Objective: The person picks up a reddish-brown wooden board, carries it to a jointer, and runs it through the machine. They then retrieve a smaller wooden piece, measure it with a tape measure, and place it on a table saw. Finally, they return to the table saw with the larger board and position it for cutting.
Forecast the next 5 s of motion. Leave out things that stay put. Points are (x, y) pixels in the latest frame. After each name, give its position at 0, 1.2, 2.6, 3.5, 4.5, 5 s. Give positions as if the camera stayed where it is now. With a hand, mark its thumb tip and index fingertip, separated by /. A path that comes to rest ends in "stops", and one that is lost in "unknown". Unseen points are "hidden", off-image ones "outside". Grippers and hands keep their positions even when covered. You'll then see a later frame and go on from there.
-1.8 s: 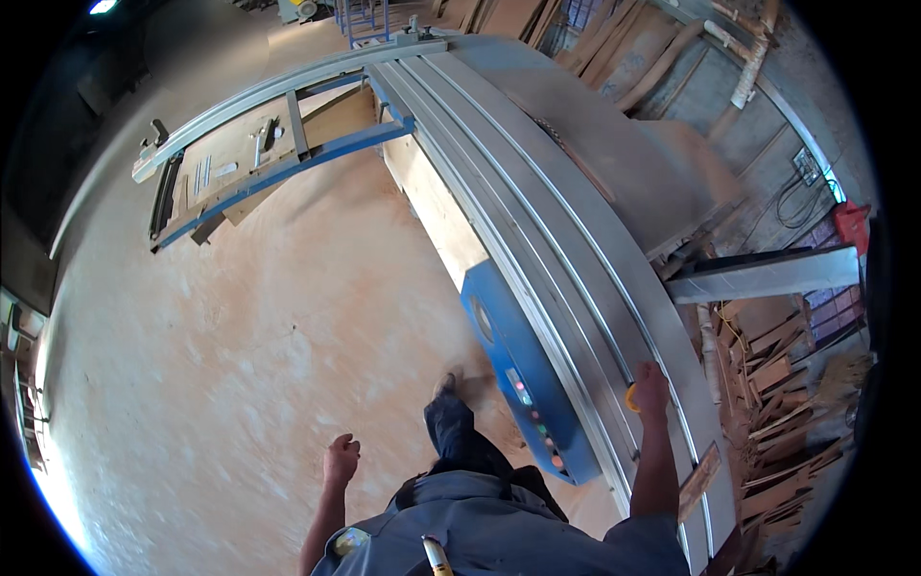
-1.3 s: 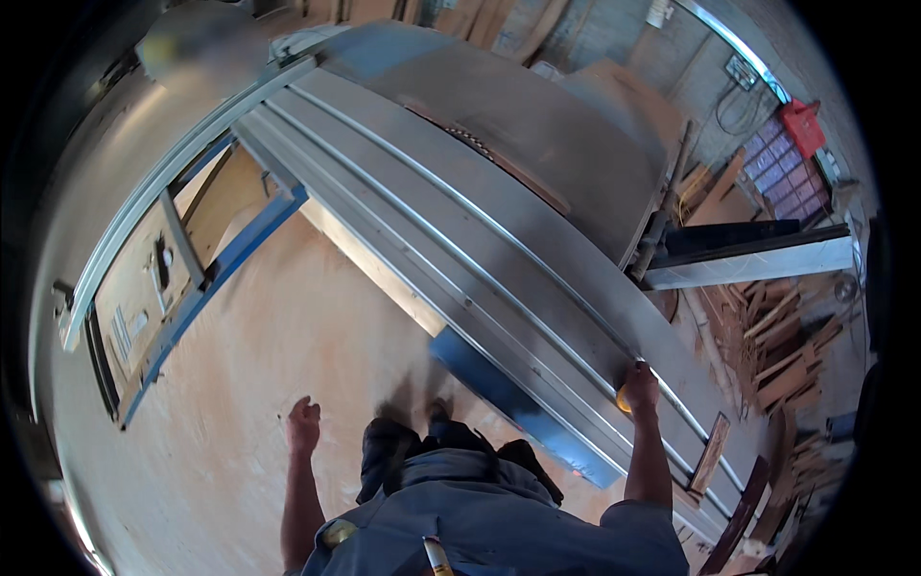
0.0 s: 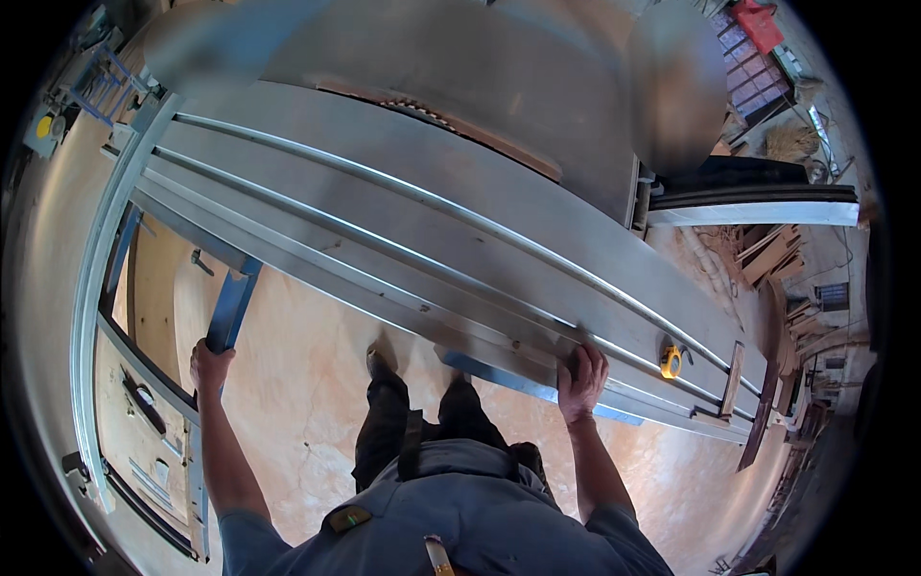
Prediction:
aluminium sliding saw table with blue outrigger frame: (432, 252) (361, 217) (323, 201) (313, 196) stops
circular saw blade: (414, 109) (414, 109) (414, 109) (303, 83) stops
left hand: (231, 353)/(207, 341) (226, 366)/(221, 361) (216, 130)/(217, 123) (275, 75)/(277, 73) stops
right hand: (563, 367)/(581, 349) (402, 239)/(401, 208) (371, 165)/(384, 142) (355, 157)/(385, 143) unknown

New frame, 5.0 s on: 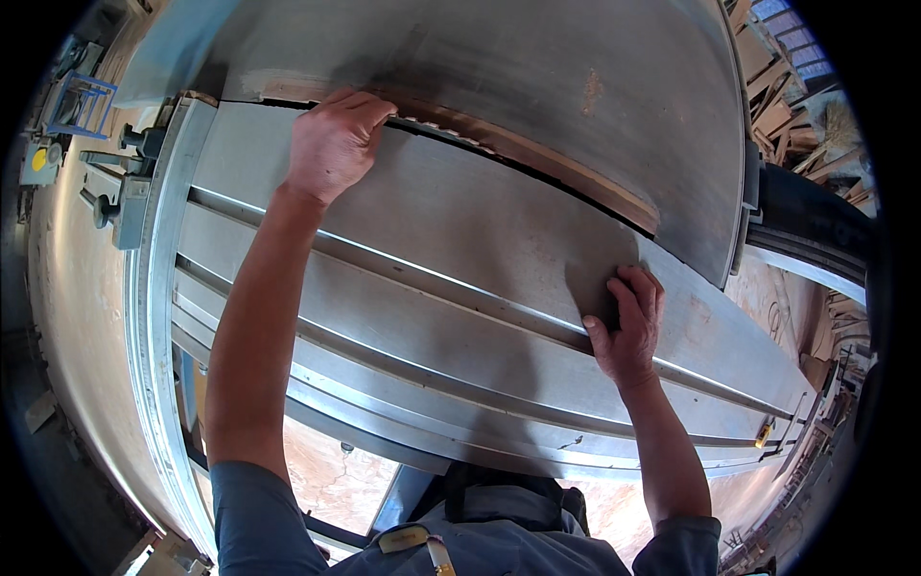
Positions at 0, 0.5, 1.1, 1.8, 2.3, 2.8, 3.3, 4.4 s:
left hand: (377, 116)/(389, 110) (383, 116)/(390, 107) (392, 121)/(402, 120) (396, 121)/(416, 110) (359, 153)/(352, 144) (133, 182)/(129, 181) (124, 193)/(129, 169) (116, 185)/(103, 191)

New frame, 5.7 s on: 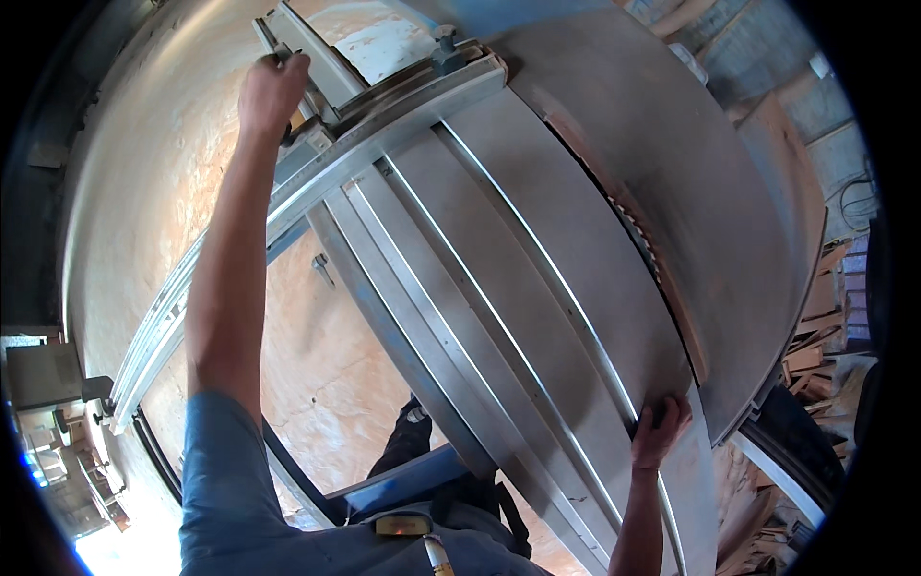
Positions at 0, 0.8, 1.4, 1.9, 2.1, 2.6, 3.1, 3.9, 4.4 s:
metal flip stop with black knob: (299, 132) (292, 148) (303, 139) (302, 139) (312, 138) (306, 137) (306, 136) (306, 138) (320, 133)
left hand: (305, 61)/(285, 66) (223, 151)/(241, 140) (233, 132)/(246, 123) (225, 134)/(234, 129) (269, 144)/(261, 126) (287, 160)/(275, 138) (288, 159)/(277, 135) (287, 158)/(273, 135) (302, 99)/(279, 98)

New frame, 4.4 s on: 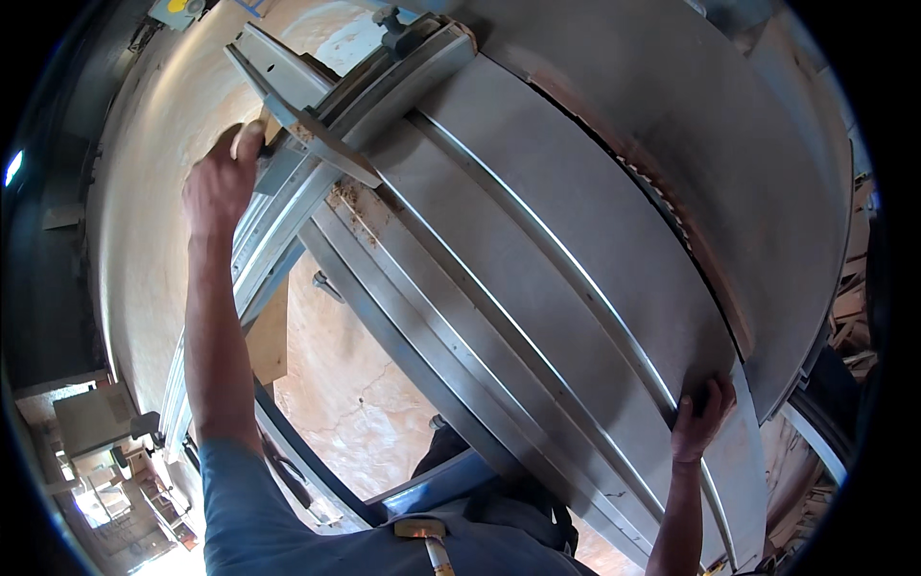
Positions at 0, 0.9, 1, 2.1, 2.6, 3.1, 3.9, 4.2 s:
metal flip stop with black knob: (279, 156) (291, 148) (289, 149) (312, 125) (318, 164) stops
left hand: (254, 125)/(239, 127) (264, 125)/(262, 121) (263, 121)/(261, 118) (266, 124)/(258, 120) (415, 410)/(398, 385) (581, 531)/(596, 515) outside outside
right hand: (687, 397)/(711, 380) (689, 397)/(710, 380) (689, 396)/(710, 380) (682, 399)/(705, 383) (697, 439)/(716, 423) (595, 575)/(596, 569) outside outside

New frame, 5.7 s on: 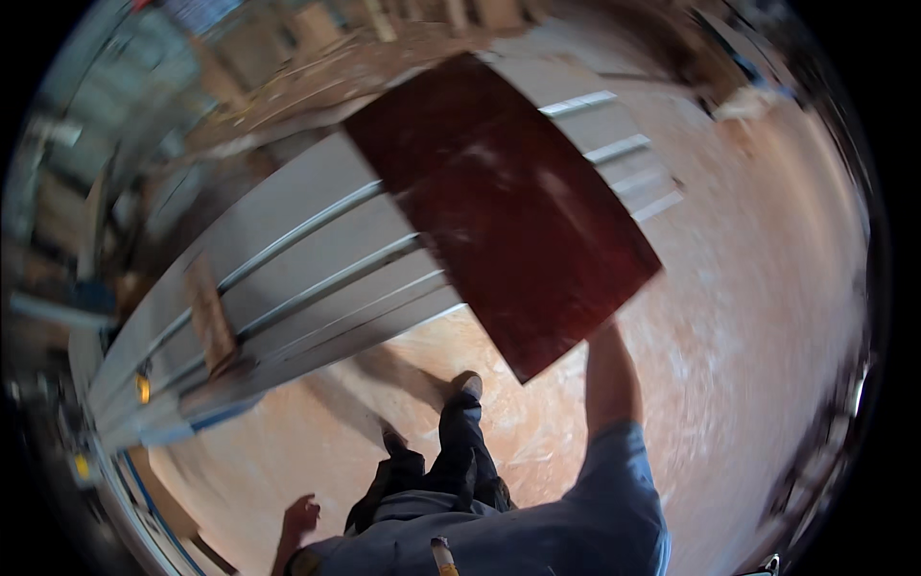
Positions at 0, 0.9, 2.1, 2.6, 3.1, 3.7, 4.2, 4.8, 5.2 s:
metal air blow gun with hose: hidden (612, 350) (165, 526) (105, 478) (100, 454) (97, 446) (98, 439) (105, 383) (89, 401)
left hand: (316, 507)/(313, 498) (351, 534)/(349, 525) (325, 563)/(324, 559) (279, 543)/(283, 539) (209, 528)/(211, 525) (158, 503)/(157, 498) (134, 483)/(133, 479) (116, 455)/(111, 451) (111, 441)/(112, 442)
right hand: (587, 275)/(581, 264) (612, 345)/(603, 345) (167, 529)/(173, 531) (108, 483)/(111, 480) (100, 458)/(102, 452) (100, 452)/(104, 455) (98, 441)/(104, 444) (101, 380)/(106, 383) (87, 401)/(91, 402)

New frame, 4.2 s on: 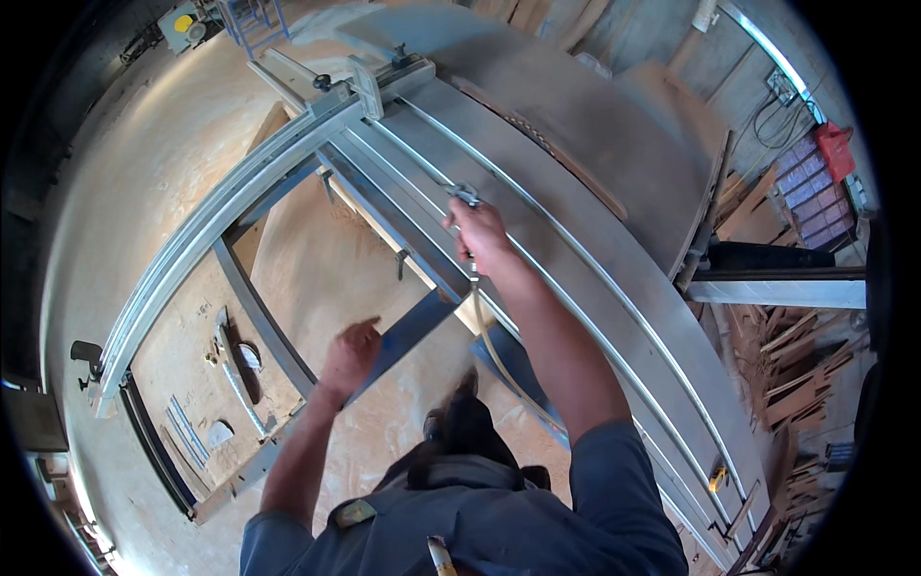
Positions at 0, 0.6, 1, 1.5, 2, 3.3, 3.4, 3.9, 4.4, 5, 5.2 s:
aluminium sliding saw table with blue outrigger frame: (554, 274) (554, 274) (554, 274) (554, 274) (554, 274) (567, 316) (564, 320) (585, 342) (571, 337) (542, 283) (538, 263)
metal air blow gun with hose: (465, 197) (650, 288) (580, 190) (589, 150) (690, 286) (626, 369) (582, 364) (694, 552) (710, 549) (640, 367) (576, 227)
left hand: (373, 335)/(375, 321) (349, 187)/(348, 167) (354, 149)/(348, 148) (294, 196)/(295, 197) (381, 335)/(379, 328) (395, 344)/(375, 314) (376, 345)/(357, 314) (366, 339)/(347, 319) (349, 345)/(333, 317) (406, 368)/(380, 347) (412, 370)/(386, 351)
right hand: (457, 195)/(452, 216) (656, 278)/(648, 286) (582, 185)/(574, 194) (586, 143)/(574, 152) (680, 284)/(672, 294) (608, 372)/(596, 381) (583, 367)/(576, 369) (694, 545)/(680, 543) (709, 552)/(700, 550) (638, 370)/(624, 366) (567, 234)/(553, 225)

